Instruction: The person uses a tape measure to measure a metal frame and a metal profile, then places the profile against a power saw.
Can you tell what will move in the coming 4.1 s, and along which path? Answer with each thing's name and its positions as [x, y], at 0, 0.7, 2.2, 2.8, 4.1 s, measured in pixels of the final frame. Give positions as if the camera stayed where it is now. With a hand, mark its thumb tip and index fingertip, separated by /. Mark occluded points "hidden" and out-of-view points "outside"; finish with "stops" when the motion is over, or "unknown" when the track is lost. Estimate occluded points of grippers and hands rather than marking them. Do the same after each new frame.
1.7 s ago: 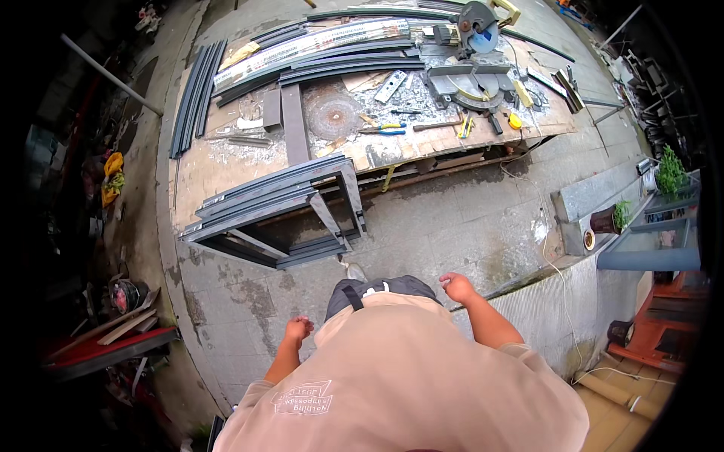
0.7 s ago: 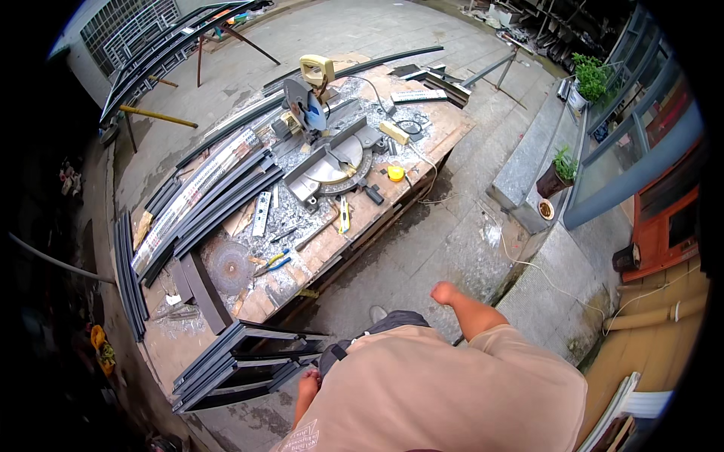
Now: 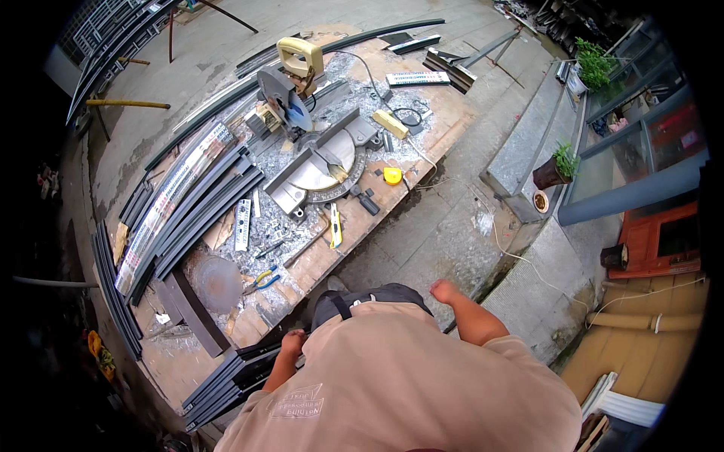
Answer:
yellow tape measure: [393, 175] [389, 182] [393, 368] [365, 376] [233, 400]
left hand: [303, 330]/[304, 329] [357, 348]/[359, 348] [390, 369]/[389, 362] [377, 410]/[383, 411] [333, 447]/[332, 441]
right hand: [428, 291]/[431, 291] [400, 191]/[393, 170] [391, 372]/[383, 369] [358, 364]/[360, 358] [239, 390]/[233, 383]

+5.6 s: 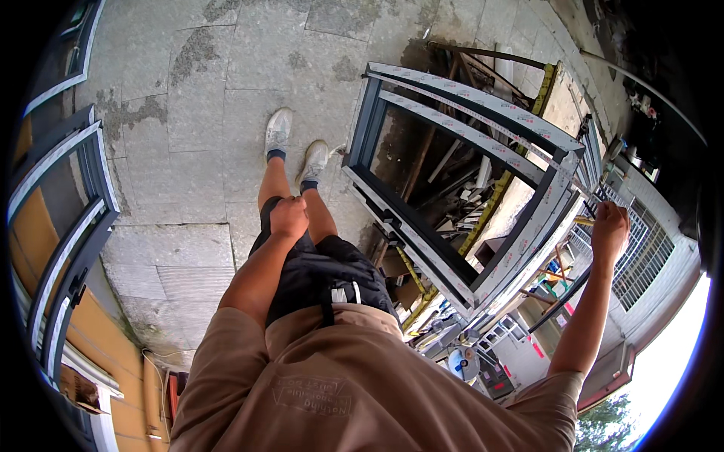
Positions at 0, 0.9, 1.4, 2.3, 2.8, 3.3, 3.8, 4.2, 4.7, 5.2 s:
yellow tape measure: [602, 211] [608, 205] [596, 188] [592, 185] [591, 185] [591, 183] [591, 183] [590, 183] [591, 182] [564, 250]
right hand: [604, 205]/[605, 208] [605, 197]/[608, 199] [593, 183]/[596, 183] [589, 179]/[593, 179] [589, 179]/[593, 180] [589, 180]/[593, 178] [590, 179]/[593, 179] [590, 180]/[593, 180] [590, 180]/[593, 179] [562, 245]/[564, 247]

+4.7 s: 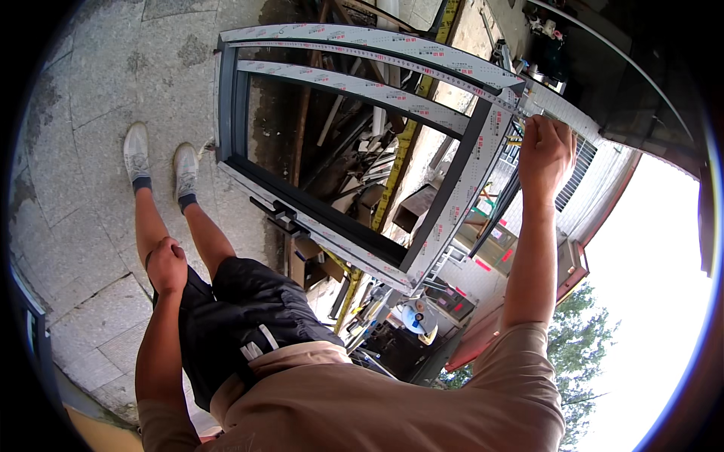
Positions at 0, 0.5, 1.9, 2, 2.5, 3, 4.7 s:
yellow tape measure: [535, 124] [508, 208] [442, 277] stops
left hand: [173, 249]/[173, 247] [165, 246]/[163, 245] [179, 301]/[179, 302] [179, 301]/[179, 302] [182, 302]/[182, 302] stops
right hand: [533, 122]/[536, 120] [504, 203]/[506, 203] [439, 275]/[442, 274] stops

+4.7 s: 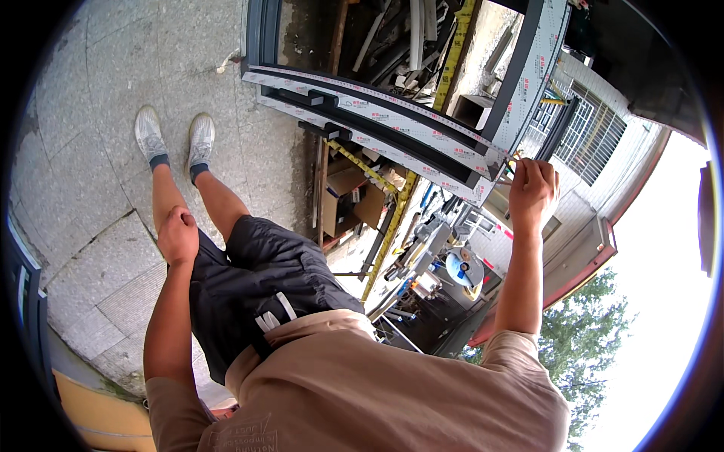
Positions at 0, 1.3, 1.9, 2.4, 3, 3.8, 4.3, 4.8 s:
yellow tape measure: [523, 168] [525, 195] [504, 265] [516, 242] [510, 199] [505, 194] stops
gray metal window frame with crossbar: [396, 45] [396, 45] [388, 48] [362, 67] [159, 101] [165, 124] [172, 124] [169, 105]
left hand: [185, 214]/[184, 215] [179, 206]/[179, 205] [514, 125]/[481, 91] [498, 148]/[460, 104] [72, 238]/[101, 186] [62, 186]/[109, 131] [72, 178]/[116, 120] [50, 212]/[65, 158]
right hand: [523, 165]/[524, 163] [517, 192]/[520, 191] [502, 263]/[503, 265] [516, 239]/[518, 240] [512, 196]/[512, 198] [505, 191]/[507, 190] stops

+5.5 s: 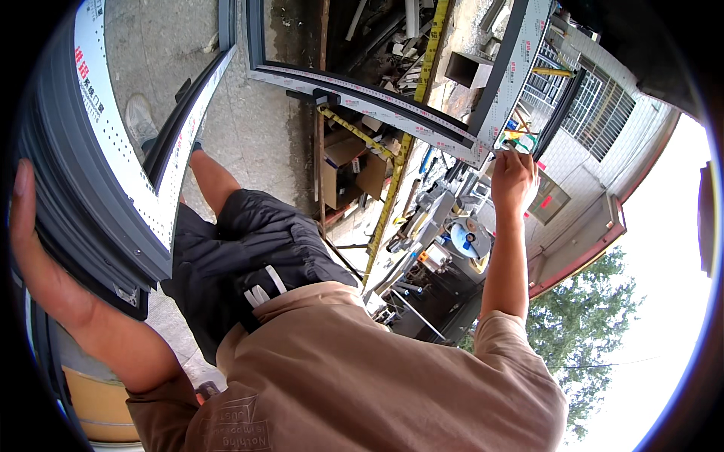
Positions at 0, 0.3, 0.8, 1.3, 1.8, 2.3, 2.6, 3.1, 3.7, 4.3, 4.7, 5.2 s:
yellow tape measure: [505, 158] [504, 158] [503, 160] [504, 162] [504, 159] [505, 157] [505, 158] [504, 157] [502, 158] [495, 202] [424, 249] [341, 303]
gray metal window frame with crossbar: [138, 90] [136, 94] [136, 96] [137, 92] [136, 89] [141, 81] [144, 76] [152, 73] [155, 28] outside outside outside
left hand: [24, 212]/[29, 162] [25, 219]/[29, 164] [24, 219]/[28, 166] [28, 203]/[36, 164] [31, 175]/[62, 138] [30, 172]/[68, 133] [36, 169]/[73, 134] [41, 164]/[80, 124] [86, 135]/[109, 78] [288, 44]/outside [465, 50]/outside [469, 62]/[428, 24]
right hand: [502, 154]/[504, 156] [502, 155]/[504, 156] [501, 157]/[503, 158] [500, 158]/[503, 160] [503, 156]/[505, 155] [504, 155]/[505, 156] [504, 155]/[504, 157] [502, 155]/[504, 157] [498, 154]/[500, 157] [492, 200]/[491, 204] [424, 247]/[422, 248] [346, 301]/[345, 301]

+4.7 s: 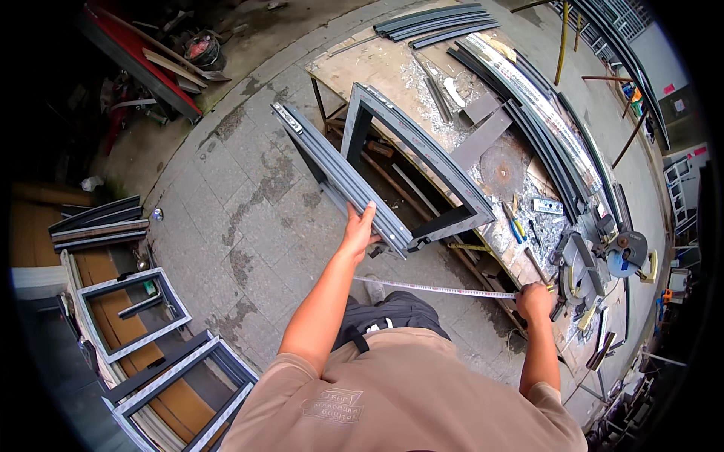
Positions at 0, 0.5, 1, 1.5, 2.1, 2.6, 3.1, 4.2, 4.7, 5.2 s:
yellow tape measure: [525, 296] [496, 375] [446, 424] [408, 425] [456, 403] [450, 389] [418, 330] [299, 166] [279, 119] [302, 82]
gray metal window frame with crossbar: [339, 186] [374, 173] stops
left hand: [372, 203]/[352, 199] [419, 178]/[400, 178] [411, 168]/[406, 180] [379, 250]/[373, 250] [405, 282]/[399, 277] [386, 292]/[381, 285] [252, 279]/[253, 275] [201, 206]/[206, 207] [212, 82]/[215, 85] [235, 78]/[235, 81]
right hand: [521, 294]/[525, 297] [498, 371]/[502, 373] [450, 425]/[449, 428] [407, 418]/[408, 419] [459, 402]/[458, 403] [450, 385]/[451, 388] [416, 321]/[415, 323] [291, 155]/[291, 160] [284, 107]/[281, 110] [311, 73]/[309, 75]

